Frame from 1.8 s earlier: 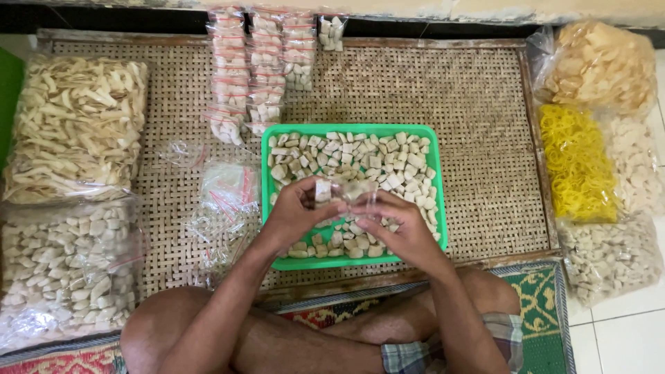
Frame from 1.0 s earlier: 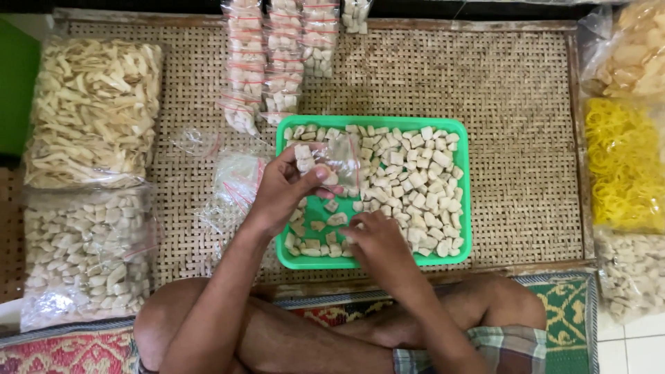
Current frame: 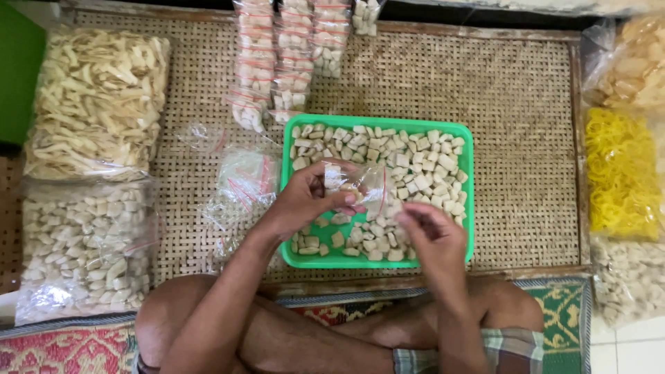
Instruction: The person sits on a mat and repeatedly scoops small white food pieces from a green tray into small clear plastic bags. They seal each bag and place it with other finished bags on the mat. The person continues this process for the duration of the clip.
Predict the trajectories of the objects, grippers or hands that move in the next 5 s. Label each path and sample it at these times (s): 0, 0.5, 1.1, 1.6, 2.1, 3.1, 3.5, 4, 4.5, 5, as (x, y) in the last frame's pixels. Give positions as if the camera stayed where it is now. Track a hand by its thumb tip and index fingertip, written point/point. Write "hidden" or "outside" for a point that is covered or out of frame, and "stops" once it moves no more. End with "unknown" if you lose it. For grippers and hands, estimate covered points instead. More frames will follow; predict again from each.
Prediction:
small clear zip bag of white pieces: (357, 186) (368, 196) (371, 206) (370, 209) (345, 170) (356, 184) (366, 198) (366, 202) (371, 207) (372, 210)
small white food piece: (393, 211) (389, 189) (381, 203) hidden hidden hidden hidden hidden hidden hidden
small white food piece: hidden hidden hidden hidden hidden hidden (404, 208) (387, 197) (381, 201) hidden
left hand: (354, 202)/(357, 171) (369, 213)/(371, 187) (378, 221)/(380, 196) (375, 204)/(383, 197) (338, 163)/(344, 155) (342, 173)/(356, 163) (364, 201)/(370, 185) (375, 206)/(376, 190) (371, 195)/(384, 193) (378, 205)/(385, 193)
right hand: (397, 223)/(401, 210) (391, 207)/(389, 198) (391, 214)/(393, 199) (387, 215)/(374, 202) (345, 240)/(338, 234) (339, 261)/(331, 262) (412, 212)/(413, 201) (393, 212)/(397, 197) (390, 208)/(393, 203) (390, 209)/(393, 202)

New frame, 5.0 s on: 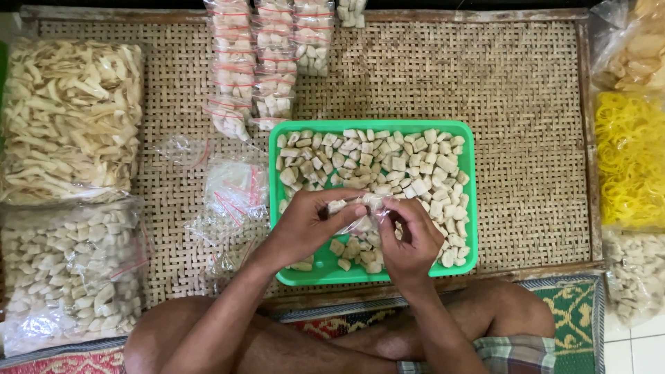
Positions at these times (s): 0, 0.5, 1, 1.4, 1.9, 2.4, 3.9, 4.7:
small clear zip bag of white pieces: (361, 210) (355, 209) (346, 197) (339, 188) (337, 194) (359, 219) (354, 235) (337, 203)
left hand: (365, 206)/(373, 192) (359, 211)/(364, 191) (355, 203)/(350, 185) (340, 186)/(337, 170) (342, 190)/(338, 177) (367, 213)/(363, 201) (360, 210)/(377, 209) (353, 203)/(359, 180)
right hand: (380, 207)/(383, 201) (378, 201)/(378, 197) (384, 197)/(384, 188) (329, 246)/(326, 244) (347, 236)/(343, 222) (385, 228)/(376, 211) (374, 233)/(374, 226) (386, 232)/(379, 224)

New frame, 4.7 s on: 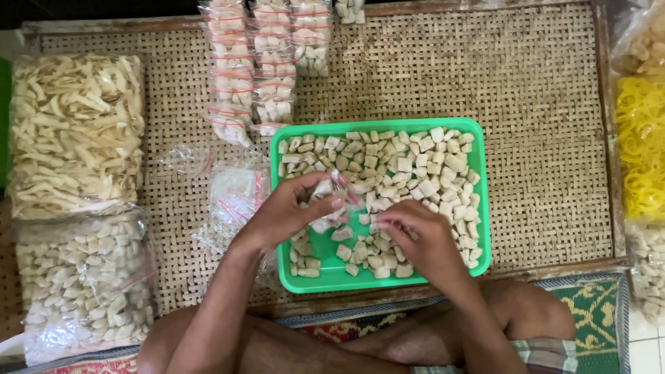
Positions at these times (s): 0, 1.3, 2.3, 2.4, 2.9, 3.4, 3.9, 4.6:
small clear zip bag of white pieces: (330, 202) (344, 210) (360, 225) (361, 224) (369, 200) (333, 86) (325, 81) (338, 99)
left hand: (346, 201)/(353, 177) (359, 228)/(362, 187) (360, 218)/(365, 213) (360, 211)/(370, 209) (355, 226)/(352, 205) (359, 263)/(367, 232) (358, 272)/(368, 233) (373, 246)/(376, 228)
right hand: (384, 229)/(377, 221) (371, 216)/(369, 212) (381, 215)/(377, 198) (374, 215)/(371, 183) (380, 186)/(370, 182) (337, 71)/(332, 74) (328, 71)/(322, 53) (413, 217)/(413, 206)

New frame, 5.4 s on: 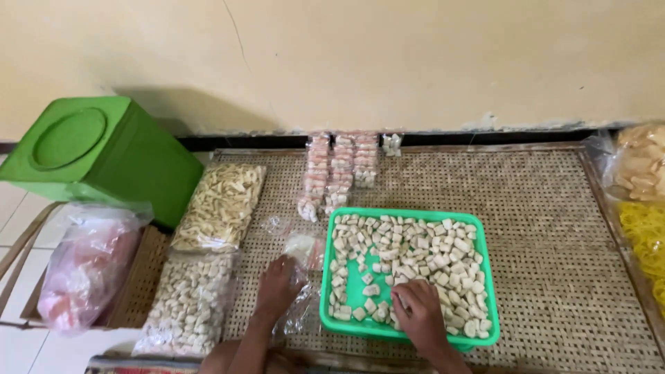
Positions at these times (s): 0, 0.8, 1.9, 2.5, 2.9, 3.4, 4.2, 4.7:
small clear zip bag: hidden hidden (294, 261) (299, 260) (300, 253) (350, 247) (379, 259) (387, 252)
bundle of empty clear plastic bags: (299, 265) (300, 269) (297, 284) (302, 277) (302, 277) (296, 261) stops
left hand: (304, 283)/(294, 259) (280, 281)/(285, 268) (284, 270)/(284, 266) (313, 313)/(288, 325) (317, 307)/(309, 303) (324, 265)/(324, 261) (371, 271)/(382, 263) (392, 263)/(390, 260)
right hand: (393, 294)/(394, 292) (391, 297)/(390, 291) (292, 283)/(293, 253) (306, 263)/(306, 261) (303, 257)/(304, 255) (356, 256)/(359, 250) (377, 275)/(380, 268) (393, 257)/(388, 259)

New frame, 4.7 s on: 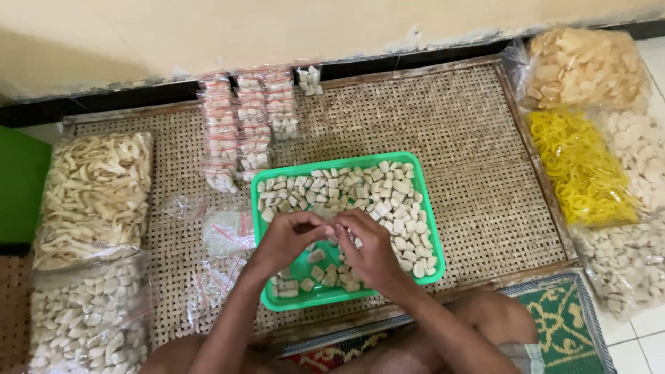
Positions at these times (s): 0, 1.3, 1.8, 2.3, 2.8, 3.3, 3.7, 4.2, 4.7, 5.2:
small clear zip bag: (326, 222) (346, 233) (330, 230) (328, 245) (327, 247) (336, 253) (322, 232) (319, 227) (319, 226) (331, 226)
small white food piece: hidden hidden hidden hidden hidden hidden hidden hidden (339, 207) (333, 223)
left hand: (333, 233)/(331, 230) (326, 236)/(318, 204) (311, 223)/(320, 234) (301, 219)/(307, 237) (313, 266)/(310, 207) (355, 276)/(348, 230) (337, 245)/(322, 213) (325, 240)/(318, 209) (329, 240)/(317, 202) (346, 252)/(332, 210)
right hand: (333, 226)/(328, 230) (352, 234)/(357, 226) (355, 235)/(354, 228) (351, 256)/(331, 244) (352, 257)/(336, 238) (337, 270)/(338, 261) (346, 212)/(341, 198) (342, 212)/(337, 205) (351, 224)/(337, 212) (342, 225)/(334, 221)

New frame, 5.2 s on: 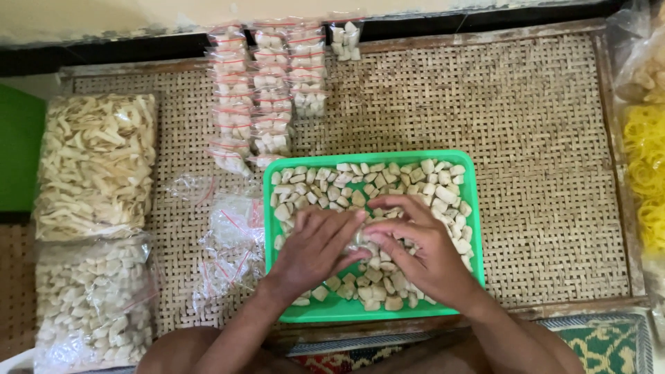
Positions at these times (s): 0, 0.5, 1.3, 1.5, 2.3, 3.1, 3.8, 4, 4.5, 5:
small clear zip bag: (359, 233) (355, 222) (339, 211) (318, 186) (325, 198) (324, 194) (345, 198) (352, 202) stops
small white food piece: (363, 235) (350, 226) hidden hidden hidden hidden hidden hidden hidden hidden
small white food piece: hidden hidden hidden hidden hidden hidden (392, 198) (394, 203) (366, 228) hidden
left hand: (371, 258)/(361, 213) (327, 243)/(329, 197) (319, 213)/(331, 212) (293, 194)/(312, 190) (301, 199)/(322, 195) (300, 201)/(317, 196) (324, 202)/(341, 197) (333, 206)/(348, 200) (355, 224)/(363, 212) (358, 222)/(356, 207)
right hand: (373, 240)/(363, 232) (390, 230)/(372, 215) (392, 221)/(365, 215) (398, 195)/(387, 185) (383, 203)/(372, 194) (390, 213)/(382, 202) (388, 202)/(391, 193) (407, 203)/(397, 194) (377, 213)/(373, 208) (359, 232)/(358, 222)

